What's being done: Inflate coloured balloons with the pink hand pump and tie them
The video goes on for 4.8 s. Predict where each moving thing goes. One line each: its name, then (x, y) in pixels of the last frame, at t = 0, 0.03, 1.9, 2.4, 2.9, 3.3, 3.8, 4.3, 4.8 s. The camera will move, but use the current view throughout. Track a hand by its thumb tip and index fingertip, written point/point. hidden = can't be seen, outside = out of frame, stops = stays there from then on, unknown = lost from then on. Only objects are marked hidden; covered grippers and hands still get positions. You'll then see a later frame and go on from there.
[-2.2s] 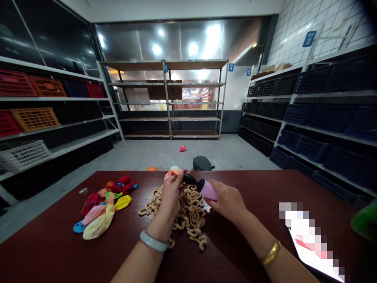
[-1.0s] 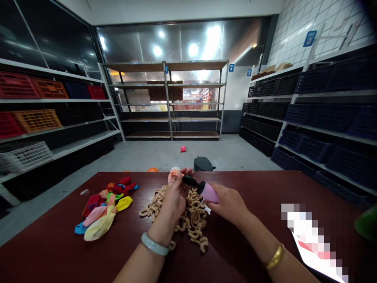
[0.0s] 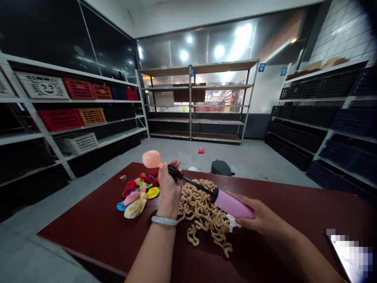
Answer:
peach balloon: (152, 160) (152, 160) (164, 158) (159, 161) (174, 162) (150, 160) (182, 162) (156, 152) (172, 160)
pink hand pump: (229, 204) (229, 204) hidden (238, 210) (227, 207) (241, 213) (234, 209) (222, 201) (231, 200)
left hand: (168, 162)/(168, 165) (168, 163)/(169, 165) (185, 164)/(182, 170) (182, 164)/(180, 170) (197, 168)/(195, 175) (173, 162)/(171, 168) (205, 172)/(201, 179) (186, 164)/(184, 170) (198, 169)/(196, 174)

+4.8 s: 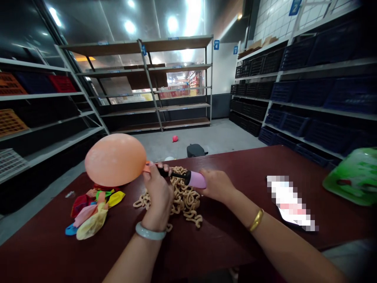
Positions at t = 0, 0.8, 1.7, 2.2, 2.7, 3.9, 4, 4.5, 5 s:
peach balloon: (116, 160) (80, 163) (124, 148) (96, 162) (135, 158) (133, 159) (126, 154) (87, 166) (125, 160)
pink hand pump: (197, 180) (201, 183) (197, 179) (207, 180) (199, 183) (195, 183) (194, 184) (205, 181) (198, 182)
left hand: (154, 161)/(155, 167) (130, 157)/(131, 165) (165, 159)/(165, 165) (138, 158)/(139, 165) (175, 165)/(177, 171) (171, 165)/(173, 170) (162, 163)/(164, 168) (138, 161)/(144, 165) (168, 164)/(172, 168)
right hand: (195, 188)/(201, 178) (196, 187)/(199, 176) (190, 186)/(196, 174) (198, 186)/(201, 174) (193, 187)/(196, 177) (193, 187)/(194, 180) (191, 188)/(193, 179) (197, 186)/(197, 173) (191, 187)/(193, 174)

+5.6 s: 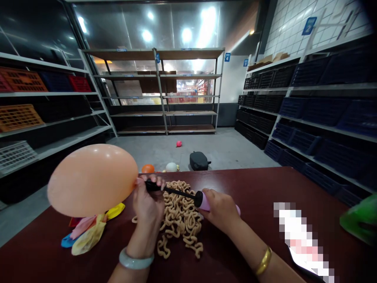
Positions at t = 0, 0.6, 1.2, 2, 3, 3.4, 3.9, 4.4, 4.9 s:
peach balloon: (93, 180) (125, 173) (109, 174) (76, 181) (114, 165) (74, 177) (136, 170) (82, 179) (109, 171)
pink hand pump: (209, 203) (201, 202) (208, 204) (204, 203) (202, 203) (210, 204) (206, 204) (204, 205) (208, 203)
left hand: (141, 177)/(147, 181) (170, 181)/(171, 186) (158, 180)/(160, 184) (135, 173)/(138, 178) (161, 178)/(163, 183) (137, 175)/(140, 178) (180, 187)/(182, 190) (143, 177)/(146, 181) (159, 180)/(160, 184)

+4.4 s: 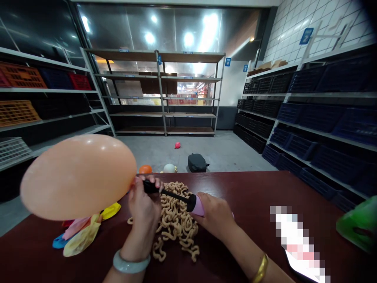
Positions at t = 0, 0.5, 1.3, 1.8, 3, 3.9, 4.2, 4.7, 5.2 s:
peach balloon: (79, 177) (107, 169) (74, 180) (111, 168) (94, 175) (138, 172) (126, 169) (86, 178) (138, 167)
left hand: (141, 177)/(145, 181) (157, 180)/(158, 184) (137, 176)/(142, 180) (157, 179)/(159, 183) (147, 178)/(150, 182) (173, 187)/(176, 188) (166, 182)/(168, 187) (137, 177)/(141, 181) (175, 187)/(178, 188)
right hand: (192, 213)/(196, 196) (198, 210)/(201, 194) (193, 214)/(196, 198) (200, 209)/(201, 195) (200, 210)/(202, 195) (198, 213)/(190, 195) stops

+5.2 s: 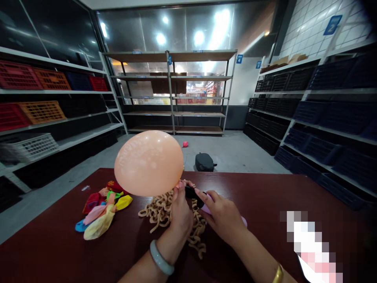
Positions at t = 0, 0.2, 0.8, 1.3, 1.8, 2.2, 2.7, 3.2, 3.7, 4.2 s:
peach balloon: (149, 163) (143, 164) (134, 153) (176, 146) (158, 149) (151, 150) (172, 152) (185, 160) (169, 150) (183, 155)
pink hand pump: (212, 209) (210, 209) (241, 203) (236, 209) stops
short piece of tan yarn: hidden hidden hidden hidden hidden (196, 189) (199, 177) (181, 187) (183, 185) (170, 179)
left hand: (184, 184)/(186, 185) (179, 181)/(182, 184) (161, 172)/(162, 180) (166, 176)/(166, 184) (176, 175)/(175, 177) (171, 174)/(170, 178) (178, 176)/(178, 182) (185, 183)/(182, 180) (179, 177)/(179, 183) (187, 181)/(184, 187)
right hand: (204, 210)/(197, 191) (202, 212)/(197, 193) (224, 200)/(223, 188) (204, 202)/(202, 201) (198, 203)/(197, 202) (199, 188)/(201, 190) (200, 163)/(202, 167) (186, 200)/(182, 200) (187, 187)/(187, 188) (166, 172)/(165, 176)

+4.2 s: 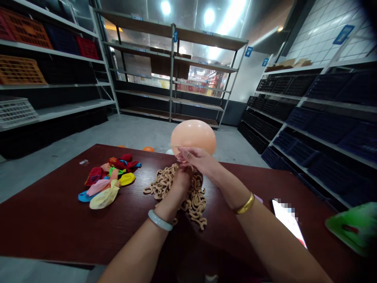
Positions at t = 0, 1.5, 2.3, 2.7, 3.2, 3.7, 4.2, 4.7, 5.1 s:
peach balloon: (194, 139) (195, 141) (199, 139) (201, 139) (204, 141) (204, 133) (199, 138) (200, 134) (194, 136)
short piece of tan yarn: (181, 160) (194, 168) (198, 173) (199, 175) (201, 175) (202, 173) (202, 174) (203, 173) (206, 173)
left hand: (196, 164)/(192, 169) (196, 167)/(198, 168) (196, 173)/(198, 174) (196, 172)/(200, 174) (200, 172)/(203, 173) (199, 169)/(202, 171) (201, 173)/(205, 175) (201, 169)/(204, 174) (203, 171)/(207, 171)
right hand: (183, 151)/(179, 156) (198, 172)/(195, 171) (201, 172)/(201, 171) (205, 171)/(203, 172) (206, 170)/(205, 169) (208, 170)/(204, 169) (205, 170)/(208, 170) (205, 169)/(207, 169) (214, 165)/(212, 165)

